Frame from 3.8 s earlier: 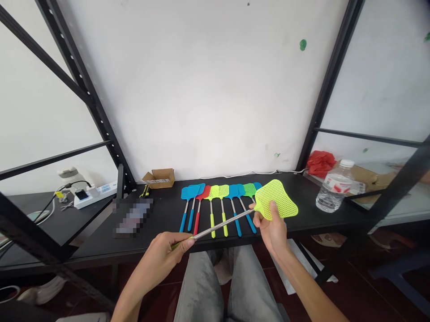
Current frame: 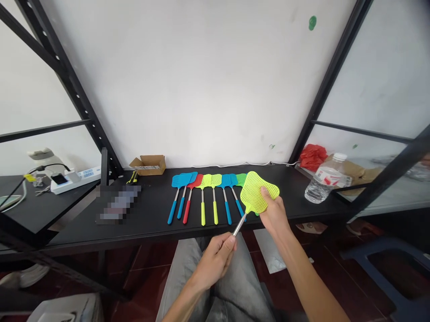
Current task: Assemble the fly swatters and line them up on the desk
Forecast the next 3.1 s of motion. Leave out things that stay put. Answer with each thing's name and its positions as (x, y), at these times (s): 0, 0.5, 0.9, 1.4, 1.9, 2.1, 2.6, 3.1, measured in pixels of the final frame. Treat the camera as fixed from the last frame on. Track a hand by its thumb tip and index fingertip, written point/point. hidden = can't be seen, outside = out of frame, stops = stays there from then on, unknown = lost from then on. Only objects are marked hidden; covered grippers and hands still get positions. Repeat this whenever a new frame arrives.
yellow fly swatter: (245, 215) (235, 212) (158, 196) (163, 199) (164, 199) (165, 199) (159, 199) (155, 203)
blue fly swatter: (176, 197) (176, 197) (176, 197) (176, 197) (176, 197) (174, 197) (170, 196) (164, 198)
blue fly swatter: (183, 195) (183, 195) (183, 195) (183, 195) (183, 195) (181, 195) (174, 194) (168, 197)
red fly swatter: (189, 198) (189, 198) (189, 198) (189, 198) (189, 198) (189, 198) (178, 197) (175, 198)
yellow fly swatter: (203, 199) (203, 199) (203, 199) (203, 199) (203, 199) (203, 199) (180, 199) (180, 198)
yellow fly swatter: (214, 198) (214, 198) (214, 198) (214, 198) (214, 198) (210, 198) (182, 198) (181, 198)
blue fly swatter: (225, 198) (225, 198) (225, 198) (225, 198) (225, 198) (215, 198) (185, 199) (185, 199)
blue fly swatter: (236, 197) (236, 197) (236, 197) (236, 197) (228, 197) (213, 198) (181, 199) (183, 199)
green fly swatter: (245, 194) (245, 194) (245, 194) (245, 194) (230, 196) (210, 198) (175, 200) (179, 200)
blue fly swatter: (258, 194) (258, 194) (258, 194) (258, 192) (239, 195) (220, 197) (187, 198) (190, 199)
left hand: (235, 237)/(235, 253) (228, 233)/(228, 233) (157, 208)/(157, 207) (167, 208)/(163, 201) (178, 213)/(171, 201) (179, 213)/(173, 203) (177, 213)/(171, 202) (194, 221)/(191, 205)
right hand: (261, 187)/(257, 186) (245, 193)/(240, 193) (243, 195)/(237, 194) (258, 191)/(262, 185) (227, 198)/(232, 189) (210, 199)/(216, 190) (178, 197)/(188, 190) (192, 202)/(195, 202)

